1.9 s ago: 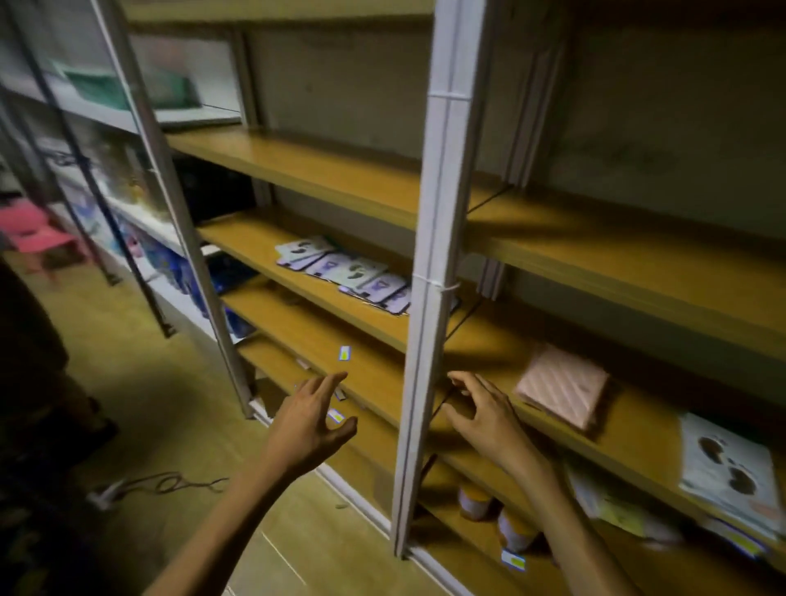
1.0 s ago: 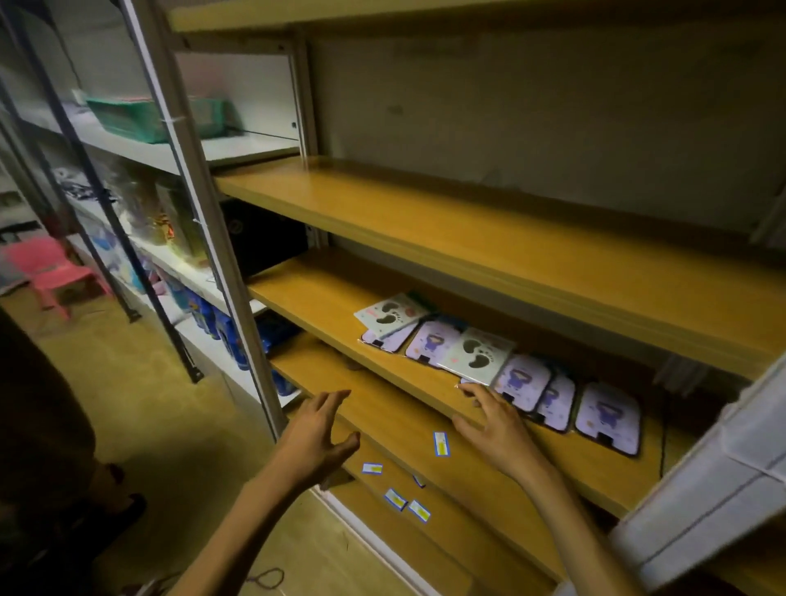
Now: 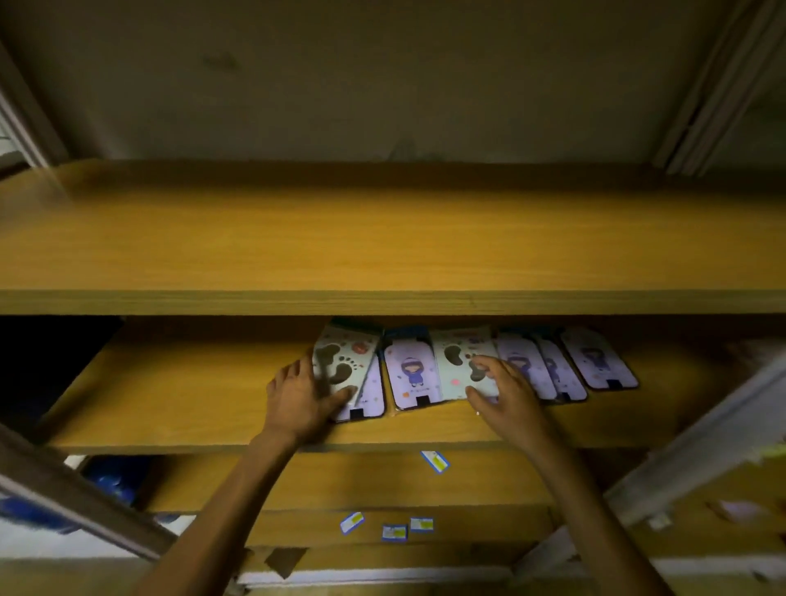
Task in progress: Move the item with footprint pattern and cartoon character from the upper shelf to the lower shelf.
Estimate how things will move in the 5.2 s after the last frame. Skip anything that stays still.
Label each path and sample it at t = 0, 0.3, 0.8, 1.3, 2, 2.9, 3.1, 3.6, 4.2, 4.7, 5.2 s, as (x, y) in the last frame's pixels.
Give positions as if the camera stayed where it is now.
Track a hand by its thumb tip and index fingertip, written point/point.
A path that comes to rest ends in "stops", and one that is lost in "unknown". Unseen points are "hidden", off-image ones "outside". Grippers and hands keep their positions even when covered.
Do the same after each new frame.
pale green footprint pack with red bear print: (344, 359) (341, 358) (372, 352) (408, 358) (415, 364) (422, 366) (426, 370) (463, 376) (723, 518) outside outside
purple cartoon girl pack: (524, 362) (524, 362) (524, 362) (523, 365) (533, 370) (551, 371) (558, 370) (631, 395) outside outside outside
left hand: (355, 388)/(317, 355) (348, 388)/(311, 352) (364, 361)/(355, 345) (407, 377)/(393, 350) (420, 389)/(403, 361) (426, 394)/(410, 365) (435, 402)/(411, 357) (468, 413)/(447, 343) (710, 564)/(709, 467) outside outside
right hand: (468, 388)/(472, 360) (472, 395)/(474, 367) (511, 395)/(518, 366) (517, 386)/(551, 356) (544, 387)/(576, 355) (552, 388)/(565, 367) (567, 383)/(575, 359) (638, 418)/(661, 380) outside outside outside

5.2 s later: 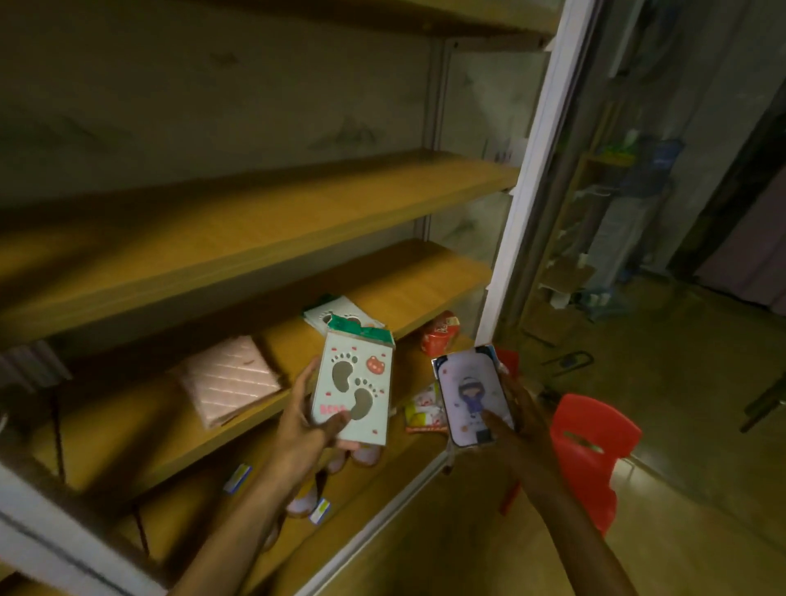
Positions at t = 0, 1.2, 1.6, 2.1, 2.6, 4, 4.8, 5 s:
pale green footprint pack with red bear print: (354, 382) (336, 320) (333, 317) (340, 320) stops
purple cartoon girl pack: (473, 396) (414, 286) (410, 293) (409, 288) (418, 285) stops
left hand: (350, 418)/(324, 361) (362, 312)/(326, 301) (392, 314)/(360, 288) (385, 325)/(351, 303) (299, 470)/(236, 470) outside outside outside
right hand: (484, 413)/(498, 377) (435, 279)/(431, 261) (431, 284)/(425, 268) (421, 289)/(411, 272) (333, 364)/(306, 343) outside outside outside

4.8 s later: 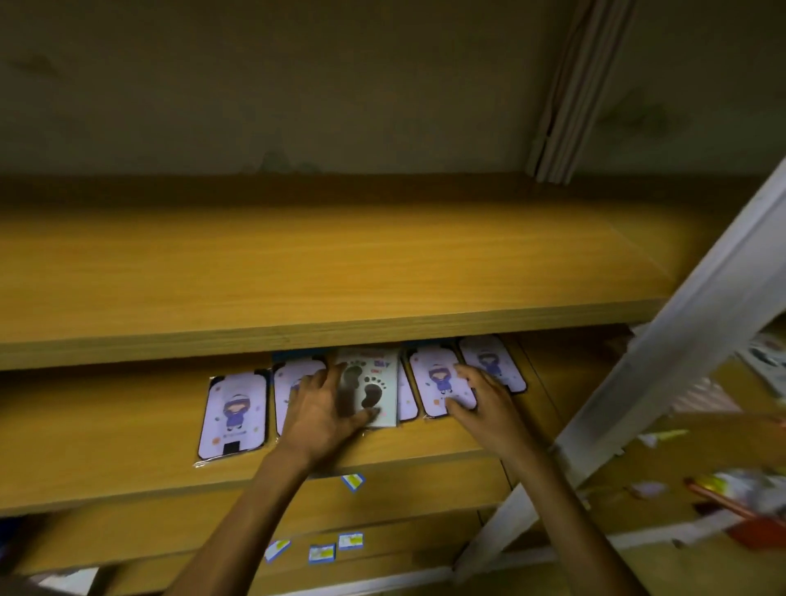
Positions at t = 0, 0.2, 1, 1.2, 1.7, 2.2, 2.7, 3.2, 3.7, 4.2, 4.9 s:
pale green Happy Day footprint pack: (367, 386) (368, 385) (364, 395) (343, 390) (280, 392) (264, 389) (284, 395) (440, 434) (699, 538) outside outside
purple cartoon girl pack: (407, 391) (407, 391) (407, 391) (407, 391) (380, 386) (371, 387) (394, 396) (578, 494) outside outside outside
left hand: (381, 409)/(347, 363) (388, 411)/(341, 365) (358, 414)/(342, 379) (336, 417)/(320, 382) (264, 420)/(241, 381) (242, 415)/(223, 374) (254, 427)/(241, 381) (412, 475)/(409, 413) outside/(714, 527) outside outside
right hand: (446, 399)/(454, 367) (454, 401)/(464, 371) (461, 407)/(468, 374) (441, 410)/(447, 375) (367, 412)/(405, 367) (358, 419)/(400, 360) (407, 413)/(419, 391) (596, 518)/(628, 481) outside outside outside

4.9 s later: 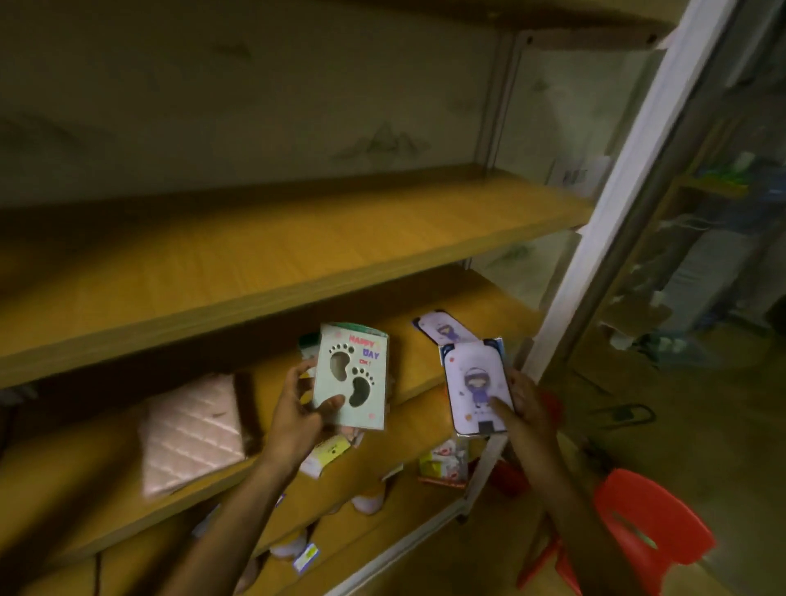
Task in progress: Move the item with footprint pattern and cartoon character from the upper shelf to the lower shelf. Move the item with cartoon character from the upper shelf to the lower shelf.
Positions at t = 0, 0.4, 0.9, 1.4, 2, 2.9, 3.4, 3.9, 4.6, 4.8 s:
pale green Happy Day footprint pack: (351, 376) (337, 367) (345, 365) (337, 365) (335, 372) stops
purple cartoon girl pack: (476, 386) (447, 337) (455, 324) (443, 331) stops
left hand: (343, 401)/(321, 363) (342, 376)/(311, 354) (382, 374)/(354, 346) (398, 373)/(367, 342) (368, 405)/(321, 373) unknown
right hand: (487, 400)/(498, 370) (460, 344)/(460, 320) (469, 328)/(466, 307) (457, 328)/(455, 310) (423, 348)/(411, 319) outside outside outside outside outside

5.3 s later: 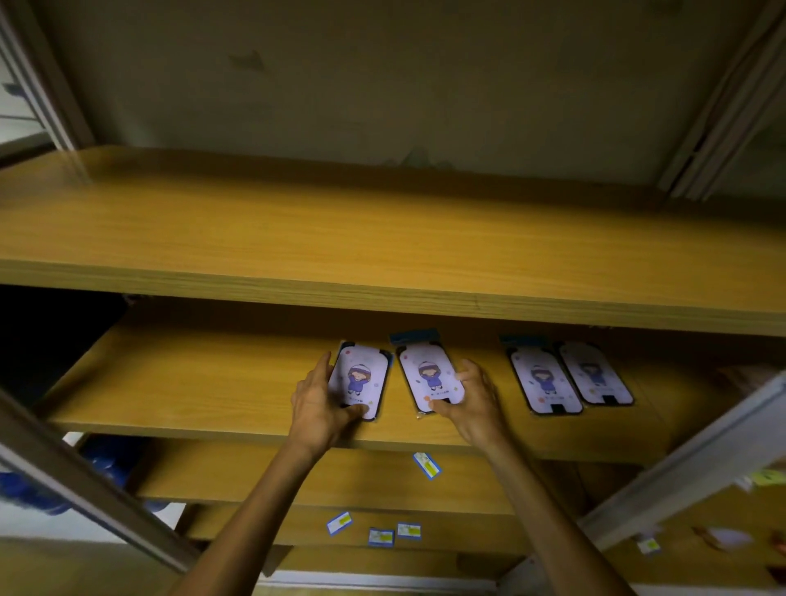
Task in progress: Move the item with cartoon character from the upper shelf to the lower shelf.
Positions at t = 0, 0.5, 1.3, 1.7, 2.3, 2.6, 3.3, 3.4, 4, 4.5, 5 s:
purple cartoon girl pack: (359, 380) (355, 377) (353, 377) (354, 377) (396, 379) (509, 422) outside outside outside outside outside
purple cartoon girl pack with blue header: (430, 374) (433, 373) (432, 379) (448, 375) (506, 393) (643, 483) outside outside outside outside outside
left hand: (370, 410)/(327, 352) (364, 408)/(330, 358) (362, 410)/(333, 361) (361, 411)/(333, 361) (385, 409)/(376, 357) (484, 448)/(489, 393) outside outside outside outside outside
right hand: (428, 400)/(459, 365) (424, 395)/(463, 375) (426, 404)/(454, 384) (442, 403)/(467, 376) (517, 417)/(534, 380) (656, 520)/(699, 483) outside outside outside outside outside

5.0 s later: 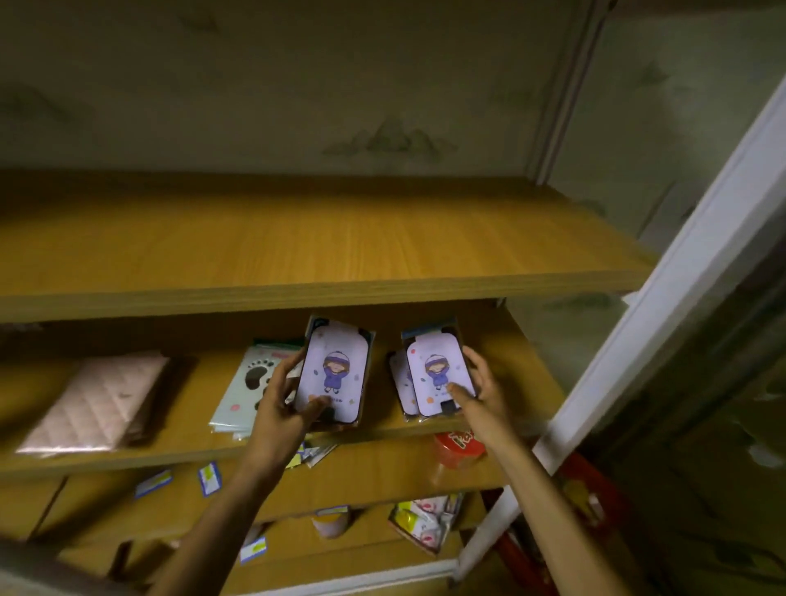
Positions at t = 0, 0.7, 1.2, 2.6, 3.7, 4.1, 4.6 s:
purple cartoon girl pack: (334, 372) (356, 392) (431, 369) (325, 434) hidden hidden hidden
purple cartoon girl pack with blue header: (437, 371) (423, 379) (447, 383) hidden hidden hidden hidden
left hand: (326, 398)/(308, 355) (338, 417)/(314, 373) (418, 388)/(394, 356) outside outside outside outside
right hand: (447, 389)/(459, 351) (442, 380)/(453, 346) (476, 383)/(479, 351) outside outside outside outside

